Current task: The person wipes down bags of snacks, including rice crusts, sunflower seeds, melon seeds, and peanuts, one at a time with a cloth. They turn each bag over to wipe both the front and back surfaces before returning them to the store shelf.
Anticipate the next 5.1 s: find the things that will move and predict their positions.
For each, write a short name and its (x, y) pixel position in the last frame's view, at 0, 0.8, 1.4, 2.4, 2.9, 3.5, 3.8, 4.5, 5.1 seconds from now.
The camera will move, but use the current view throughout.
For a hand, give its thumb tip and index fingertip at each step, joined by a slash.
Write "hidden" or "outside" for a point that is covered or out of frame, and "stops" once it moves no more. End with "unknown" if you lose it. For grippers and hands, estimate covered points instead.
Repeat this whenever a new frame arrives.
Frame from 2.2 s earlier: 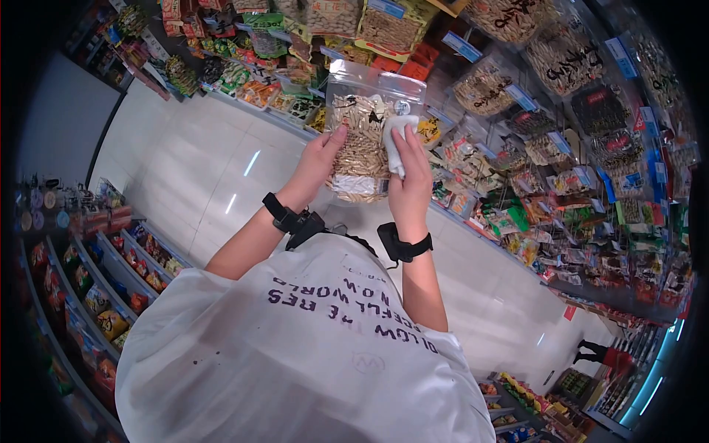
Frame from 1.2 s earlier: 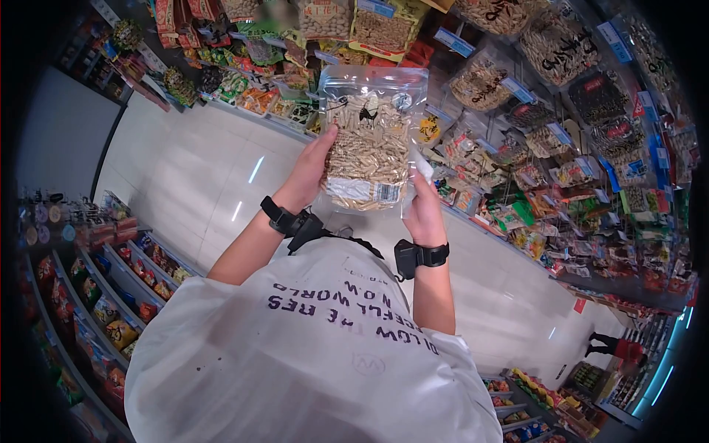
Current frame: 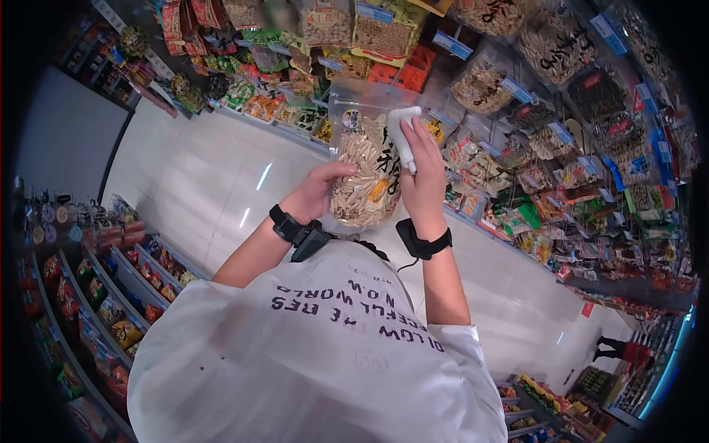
clear seed bag with black lettering: (369, 157) (396, 118) (509, 61) hidden hidden hidden hidden hidden hidden
white cloth: (403, 135) (450, 164) (530, 166) hidden hidden hidden hidden outside hidden
left hand: (349, 164)/(372, 162) (362, 129)/(390, 126) (503, 34)/(504, 35) unknown
right hand: (409, 167)/(401, 126) (441, 180)/(448, 152) (538, 163)/(531, 128) unknown

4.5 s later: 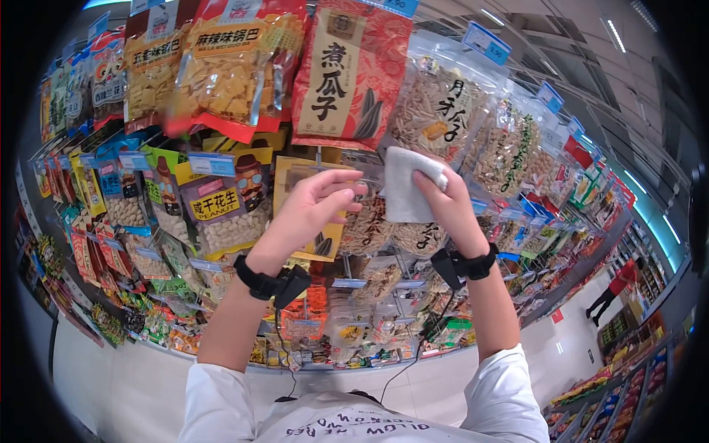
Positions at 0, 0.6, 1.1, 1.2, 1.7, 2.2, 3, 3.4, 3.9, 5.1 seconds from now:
clear seed bag with green lettering: (507, 146) (507, 146) (507, 146) (513, 148) (537, 150) (451, 294) (413, 332) (432, 341) (425, 340) (427, 319)
white cloth: (412, 185) (503, 194) (514, 204) (515, 206) (533, 214) (486, 288) (433, 323) (434, 308) (430, 312) (439, 329)
left hand: (354, 190)/(362, 174) (471, 203)/(469, 184) (501, 165)/(484, 136) (501, 163)/(477, 135) (529, 175)/(515, 156) (452, 319)/(435, 299) (417, 366)/(406, 352) (431, 359)/(418, 348) (424, 357)/(410, 347) (427, 345)/(413, 334)
right hand: (416, 175)/(414, 157) (509, 189)/(507, 172) (525, 196)/(517, 187) (524, 200)/(515, 192) (537, 212)/(535, 202) (491, 287)/(485, 277) (438, 333)/(438, 325) (440, 319)/(436, 310) (435, 325)/(432, 317) (441, 340)/(443, 330)

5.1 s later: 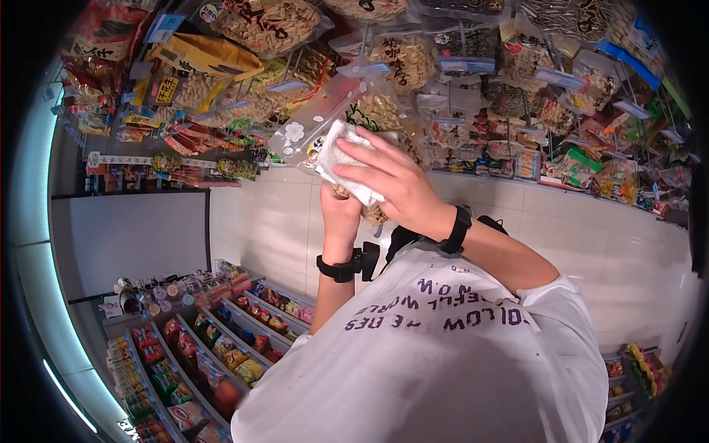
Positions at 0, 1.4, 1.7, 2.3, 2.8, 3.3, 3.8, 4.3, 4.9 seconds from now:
clear seed bag with green lettering: (360, 135) (277, 204) (247, 216) (245, 216) (227, 220) (222, 223) (226, 228) (221, 224) (229, 222)
white cloth: (349, 162) (254, 210) (258, 191) (246, 186) (236, 229) (252, 241) (251, 217) (254, 211) (238, 210)
left hand: (363, 179)/(348, 156) (294, 233)/(289, 213) (267, 230)/(265, 212) (261, 224)/(262, 201) (225, 225)/(236, 207) (222, 230)/(227, 214) (224, 231)/(231, 214) (227, 229)/(236, 212) (233, 229)/(247, 210)
right hand: (374, 179)/(344, 166) (264, 232)/(248, 226) (277, 207)/(249, 198) (266, 202)/(233, 186) (250, 240)/(234, 237) (272, 253)/(252, 255) (271, 228)/(241, 221) (269, 221)/(245, 213) (257, 218)/(230, 210)

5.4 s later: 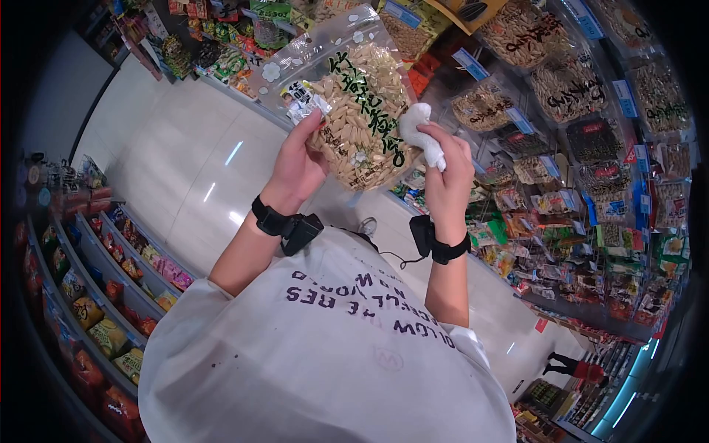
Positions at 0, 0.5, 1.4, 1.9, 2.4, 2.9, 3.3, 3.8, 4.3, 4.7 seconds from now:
clear seed bag with green lettering: (347, 102) (349, 99) (357, 116) (335, 107) (315, 102) (338, 110) (394, 117) (354, 155) (358, 150) (361, 149)
white cloth: (421, 134) (349, 138) (398, 92) (362, 124) (360, 151) (369, 144) (415, 171) (414, 187) (444, 138) (393, 125)
left hand: (313, 111)/(341, 104) (321, 108)/(345, 107) (322, 110)/(352, 109) (287, 99)/(322, 97) (258, 96)/(292, 84) (304, 113)/(329, 103) (369, 157)/(382, 126) (324, 162)/(344, 145) (347, 180)/(352, 154) (352, 188)/(355, 155)
right hand: (431, 160)/(423, 129) (368, 165)/(348, 123) (398, 119)/(398, 72) (379, 152)/(353, 114) (379, 179)/(354, 145) (374, 172)/(377, 127) (387, 168)/(410, 136) (406, 187)/(399, 164) (437, 153)/(448, 130) (393, 159)/(382, 123)

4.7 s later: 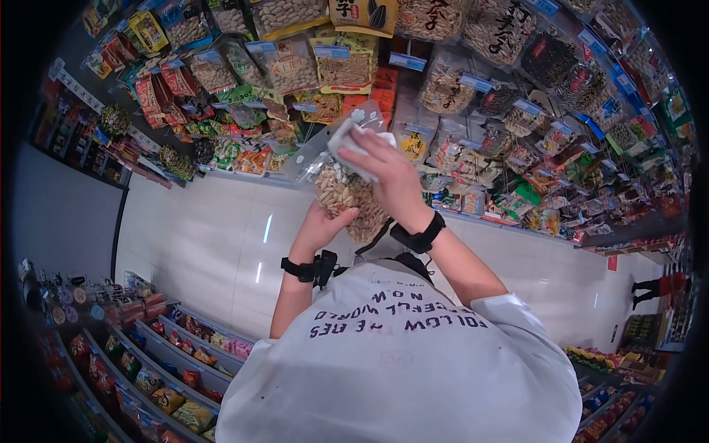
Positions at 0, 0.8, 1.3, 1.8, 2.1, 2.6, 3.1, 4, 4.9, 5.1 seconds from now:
clear seed bag with green lettering: (349, 177) (368, 174) (326, 169) (326, 163) (333, 149) (332, 153) (337, 158) (370, 164) (355, 161) (380, 177)
white cloth: (357, 147) (340, 190) (345, 208) (389, 156) (358, 191) (345, 194) (348, 166) (341, 179) (443, 181) (442, 181)
left hand: (355, 212)/(347, 184) (343, 216)/(356, 190) (295, 172)/(318, 162) (288, 169)/(317, 155) (299, 166)/(326, 154) (299, 169)/(328, 155) (305, 174)/(336, 162) (379, 197)/(367, 171) (340, 181)/(339, 163) (354, 185)/(357, 169)
right hand: (373, 173)/(345, 150) (361, 211)/(331, 197) (362, 231)/(333, 226) (411, 177)/(379, 159) (382, 211)/(346, 195) (369, 212)/(332, 201) (368, 185)/(337, 163) (373, 190)/(334, 184) (445, 177)/(441, 162) (443, 172)/(434, 169)

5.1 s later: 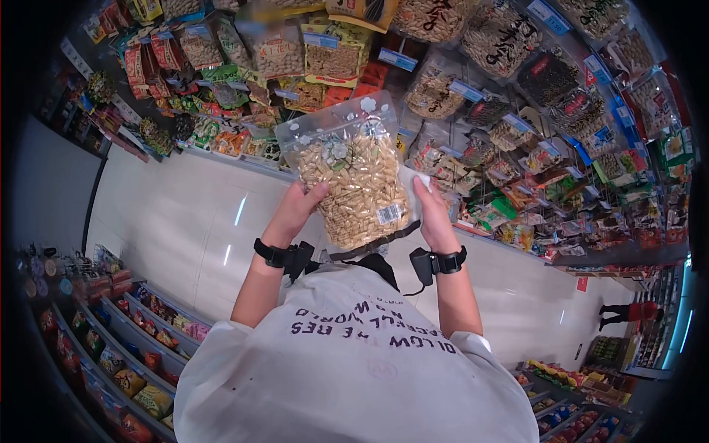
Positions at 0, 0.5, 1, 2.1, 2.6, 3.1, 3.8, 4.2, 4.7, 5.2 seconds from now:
clear seed bag with green lettering: (350, 177) (372, 146) (365, 157) (357, 93) outside (615, 8) hidden hidden hidden outside
white cloth: (415, 188) (409, 174) (423, 165) (385, 166) (562, 120) (614, 85) (624, 59) (623, 52) (633, 60) (633, 72)
left hand: (320, 182)/(327, 166) (367, 191)/(344, 147) (349, 173)/(365, 164) (339, 125)/(349, 111) outside outside unknown
right hand: (417, 179)/(408, 174) (395, 198)/(409, 160) (415, 193)/(420, 155) (398, 198)/(370, 171) (565, 135)/(570, 103) (622, 84)/(615, 66) (633, 60)/(628, 49) (632, 53)/(624, 39) (643, 60)/(632, 42) (639, 76)/(639, 64)

